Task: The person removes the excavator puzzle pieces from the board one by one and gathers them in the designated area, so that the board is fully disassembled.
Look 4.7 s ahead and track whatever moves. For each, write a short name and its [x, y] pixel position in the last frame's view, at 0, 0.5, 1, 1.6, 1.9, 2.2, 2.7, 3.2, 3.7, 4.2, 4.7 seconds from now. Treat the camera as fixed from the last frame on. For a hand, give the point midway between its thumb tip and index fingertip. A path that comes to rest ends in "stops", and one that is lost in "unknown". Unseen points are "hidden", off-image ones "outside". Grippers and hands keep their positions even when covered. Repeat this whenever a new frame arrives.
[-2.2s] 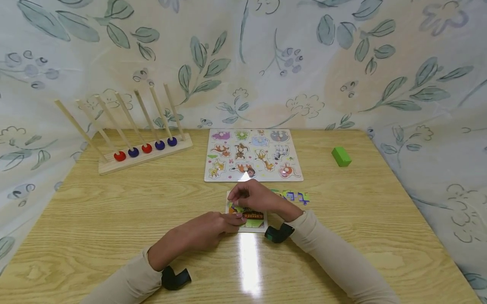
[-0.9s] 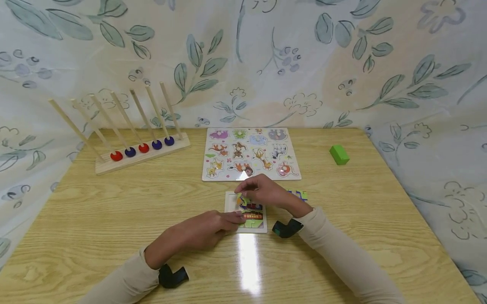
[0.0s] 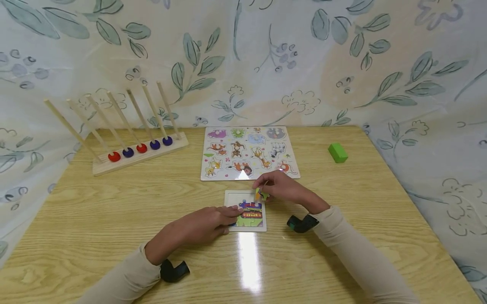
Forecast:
green and orange jigsaw piece: [260, 195] [271, 199] [273, 204] stops
right hand: [259, 190] [268, 194] [271, 200] [273, 200] [272, 197] [260, 198] [246, 201] [244, 200] [243, 200] [243, 201] [245, 193]

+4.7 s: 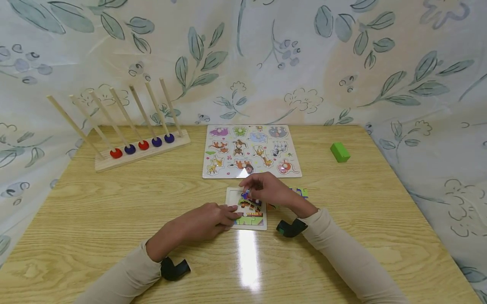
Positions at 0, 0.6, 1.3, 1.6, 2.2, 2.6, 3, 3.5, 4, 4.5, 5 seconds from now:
purple excavator cab jigsaw piece: [246, 200] [247, 203] [252, 193] [260, 192] [277, 193] [284, 196] [287, 200] [288, 202] [289, 202] [290, 201] [290, 207]
right hand: [247, 191] [244, 200] [251, 188] [259, 186] [280, 187] [286, 189] [289, 195] [290, 198] [292, 197] [293, 193] [278, 195]

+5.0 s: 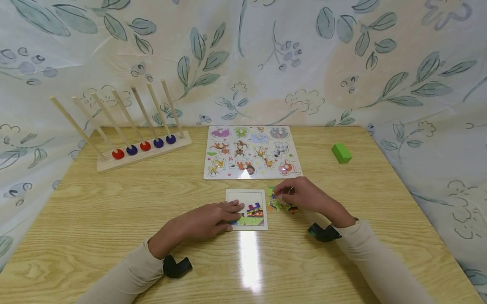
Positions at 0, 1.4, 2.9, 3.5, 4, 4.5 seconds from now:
red and purple jigsaw piece: [255, 209] [254, 209] [257, 208] [269, 201] [286, 202] [295, 198]
right hand: [279, 196] [255, 208] [255, 210] [265, 199] [284, 196] [296, 195]

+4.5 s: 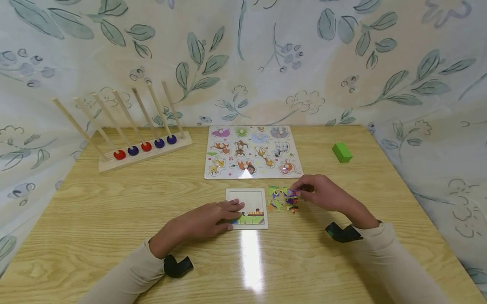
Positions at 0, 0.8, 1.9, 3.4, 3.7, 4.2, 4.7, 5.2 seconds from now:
right hand: [297, 194] [305, 200] [306, 201] [259, 209] [246, 212] [239, 213] [238, 215] [236, 211]

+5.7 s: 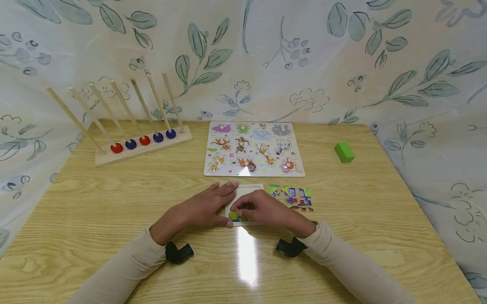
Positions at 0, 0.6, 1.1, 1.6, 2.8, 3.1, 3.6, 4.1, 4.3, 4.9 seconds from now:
green and blue corner jigsaw piece: [235, 215] [244, 209] [261, 203] [269, 209] [277, 219] stops
right hand: [236, 213] [245, 202] [263, 196] [270, 202] [278, 215] [277, 215] [279, 214] [273, 211] [268, 211] [251, 209]

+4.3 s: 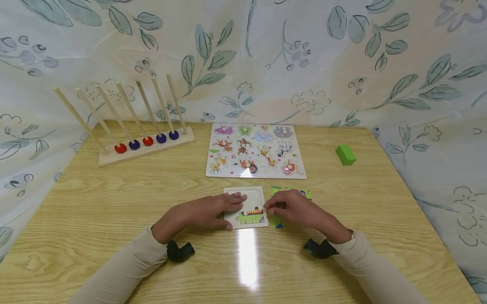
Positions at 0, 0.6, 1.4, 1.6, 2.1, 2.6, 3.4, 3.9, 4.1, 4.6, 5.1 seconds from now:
light green jigsaw piece: [245, 219] [245, 219] [244, 219] [244, 218] [246, 218] [245, 218] [248, 215] [256, 213] [260, 213] [273, 207] [288, 212]
right hand: [269, 212] [252, 210] [248, 214] [248, 214] [247, 215] [247, 216] [249, 210] [258, 208] [263, 207] [275, 203] [290, 209]

